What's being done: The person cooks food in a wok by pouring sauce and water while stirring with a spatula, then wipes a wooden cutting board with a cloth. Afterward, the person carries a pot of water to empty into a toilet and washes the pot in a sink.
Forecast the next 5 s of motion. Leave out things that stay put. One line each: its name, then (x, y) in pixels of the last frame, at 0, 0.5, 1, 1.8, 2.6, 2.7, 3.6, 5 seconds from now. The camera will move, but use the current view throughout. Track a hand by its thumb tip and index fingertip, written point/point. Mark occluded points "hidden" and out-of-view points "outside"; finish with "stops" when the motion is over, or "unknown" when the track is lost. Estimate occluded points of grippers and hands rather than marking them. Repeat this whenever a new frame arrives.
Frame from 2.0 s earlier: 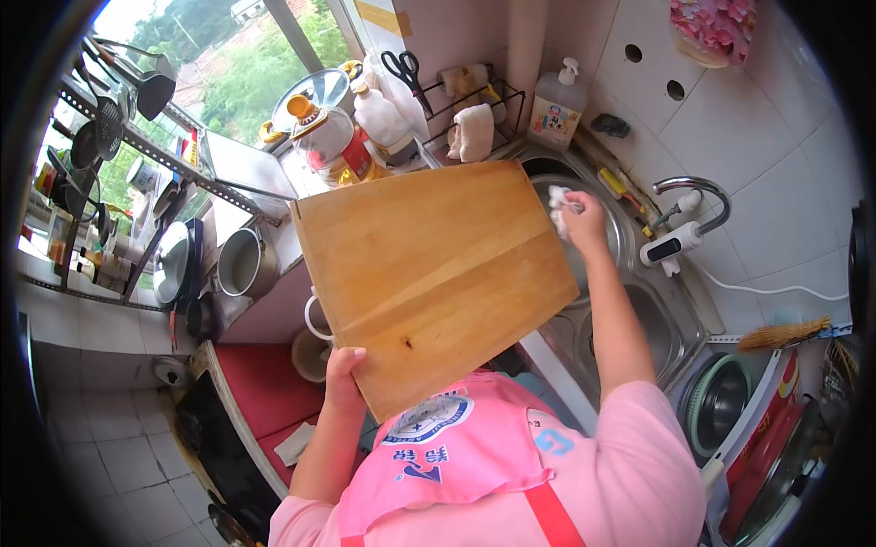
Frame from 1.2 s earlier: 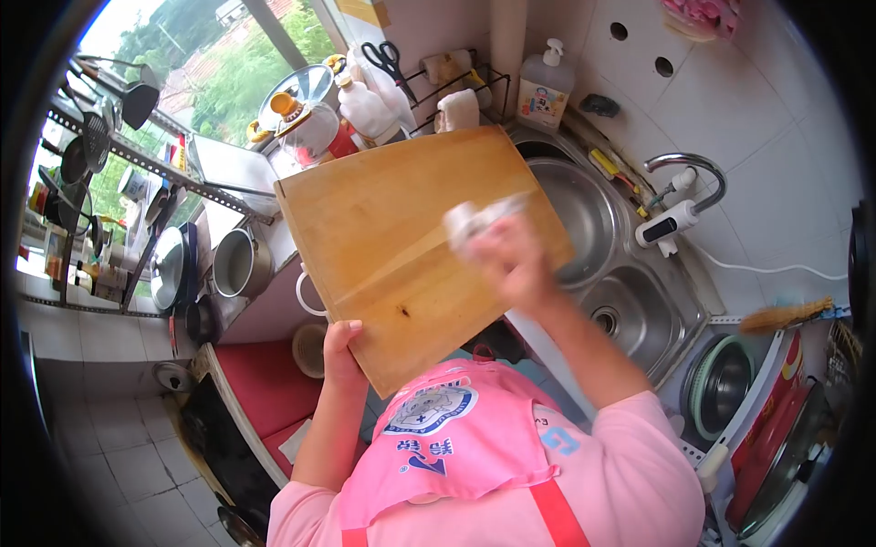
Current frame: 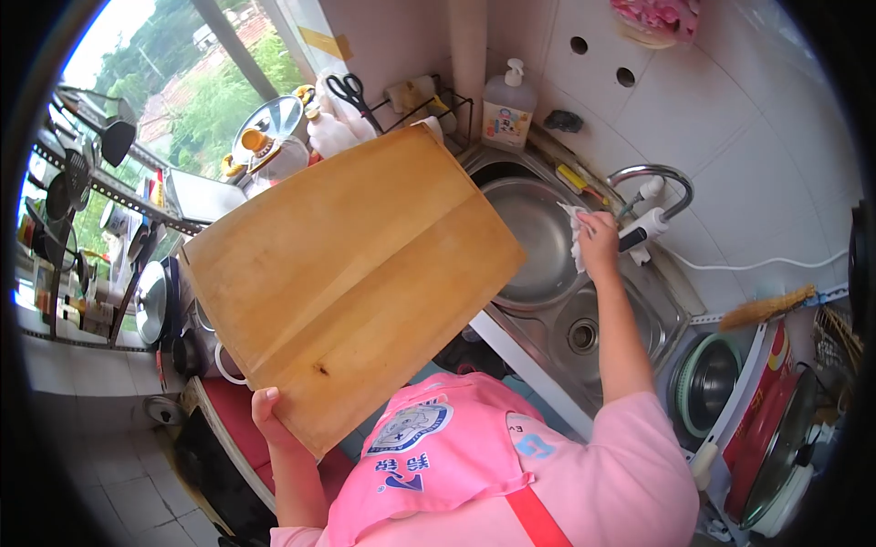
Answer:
wooden cutting board: (346, 278) (242, 362) (213, 319) (201, 200) (199, 189) (203, 190) (211, 202) (211, 202)
white wiping cloth: (576, 235) (559, 234) (472, 234) (420, 252) (408, 250) (411, 252) (530, 270) hidden
left hand: (273, 391)/(286, 350) (190, 461)/(182, 411) (156, 341)/(161, 319) (168, 178)/(173, 179) (166, 166)/(167, 168) (165, 176)/(164, 177) (181, 207)/(172, 191) (205, 426)/(212, 420)
right hand: (584, 228)/(581, 216) (558, 230)/(551, 214) (443, 239)/(427, 222) (341, 242)/(328, 220) (325, 233)/(316, 214) (328, 232)/(318, 212) (514, 258)/(517, 245) (216, 308)/(228, 315)

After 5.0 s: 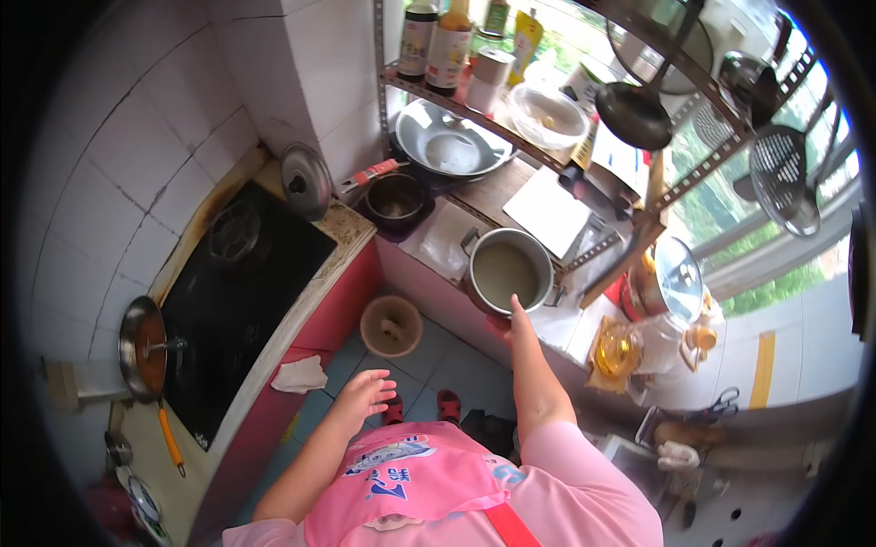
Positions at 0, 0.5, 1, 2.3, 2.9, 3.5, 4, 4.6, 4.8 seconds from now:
metal pot with black handles: (509, 272) (505, 276) (460, 313) outside outside hidden hidden hidden hidden
left hand: (380, 379)/(387, 374) (380, 381)/(384, 374) (383, 385)/(372, 380) outside unknown
right hand: (513, 294)/(501, 303) (511, 312)/(504, 309) (489, 349)/(478, 341) outside outside unknown

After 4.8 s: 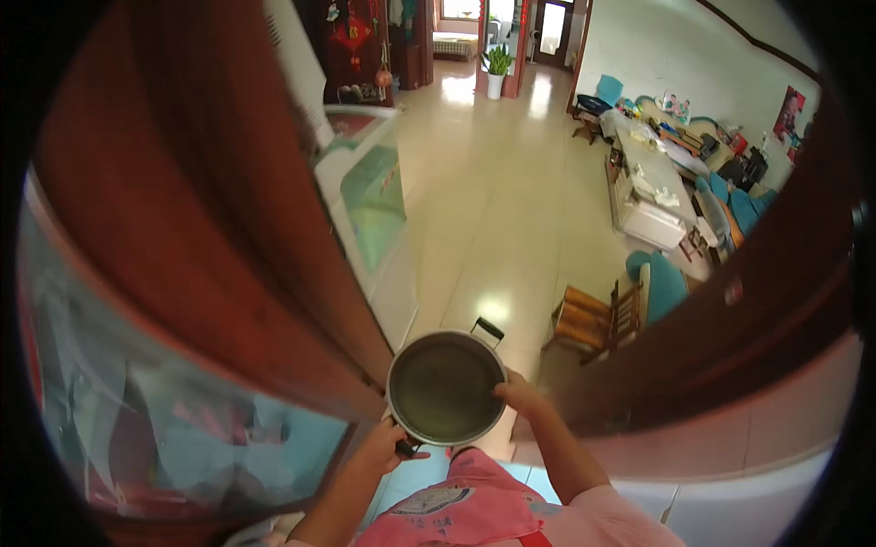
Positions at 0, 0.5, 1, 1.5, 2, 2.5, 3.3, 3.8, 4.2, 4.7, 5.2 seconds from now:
metal pot with black handles: (446, 388) (469, 194) (481, 124) (448, 89) (402, 73) (358, 68) (329, 59) (312, 57) (299, 54) (291, 52) (287, 51)
left hand: (411, 431)/(416, 413) (442, 211)/(446, 209) (463, 128)/(466, 132) (443, 92)/(441, 96) (401, 77)/(399, 78) (360, 71)/(358, 73) (329, 59)/(327, 61) (313, 60)/(311, 61) (300, 55)/(299, 56) (294, 52)/(292, 54) (292, 51)/(289, 53)
right hand: (495, 391)/(485, 370) (505, 203)/(497, 196) (506, 126)/(502, 127) (467, 87)/(461, 89) (417, 70)/(411, 73) (368, 63)/(364, 67) (336, 56)/(332, 59) (316, 53)/(316, 56) (304, 44)/(302, 45) (278, 41)/(276, 38) (265, 43)/(263, 40)

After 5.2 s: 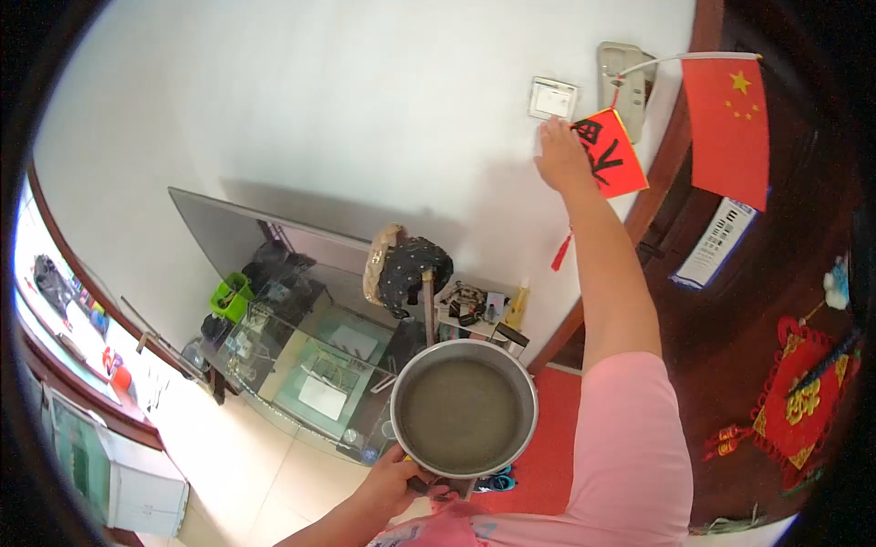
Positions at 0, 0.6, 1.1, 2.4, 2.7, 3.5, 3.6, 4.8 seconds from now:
metal pot with black handles: (463, 409) (444, 407) (393, 441) (133, 529) (103, 488) (73, 400) (70, 385) (67, 306)
left hand: (425, 471)/(431, 445) (418, 469)/(416, 445) (363, 494)/(367, 474) unknown
right hand: (538, 155)/(546, 123) (531, 143)/(541, 116) (460, 406)/(450, 394) (136, 512)/(133, 502) (105, 472)/(104, 465) (77, 389)/(78, 385) (74, 375)/(75, 370) (71, 298)/(72, 297)

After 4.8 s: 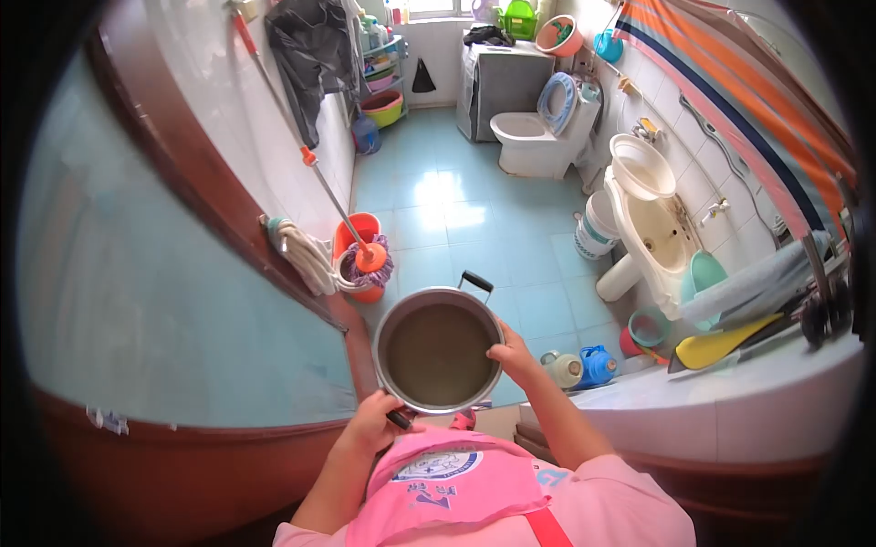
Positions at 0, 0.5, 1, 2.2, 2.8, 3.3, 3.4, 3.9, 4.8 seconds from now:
metal pot with black handles: (438, 350) (469, 188) (493, 120) (520, 71) (516, 85) (509, 88) (509, 88) (514, 81) (526, 79)
left hand: (401, 399)/(412, 388) (428, 208)/(441, 211) (474, 131)/(484, 141) (516, 73)/(522, 79) (514, 89)/(514, 92) (512, 94)/(506, 95) (512, 93)/(504, 95) (513, 89)/(504, 82) (519, 85)/(514, 76)
right hand: (491, 353)/(481, 315) (503, 195)/(499, 176) (518, 121)/(511, 114) (536, 65)/(537, 66) (548, 81)/(548, 87) stops

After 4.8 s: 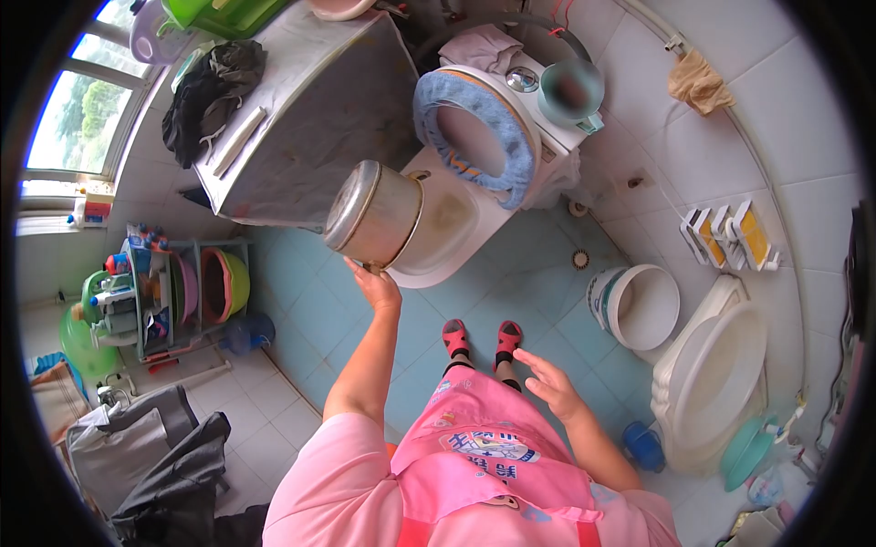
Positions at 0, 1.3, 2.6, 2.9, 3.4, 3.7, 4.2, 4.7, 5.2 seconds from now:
metal pot with black handles: (374, 215) (315, 250) (316, 354) (314, 355) (312, 351) (311, 348) (298, 309) (272, 217) (289, 181)
left hand: (378, 267)/(345, 256) (333, 306)/(347, 295) (360, 429)/(361, 407) (358, 429)/(361, 409) (356, 416)/(362, 404) (353, 414)/(353, 397) (336, 391)/(333, 366) (297, 313)/(282, 276) (303, 270)/(272, 243)

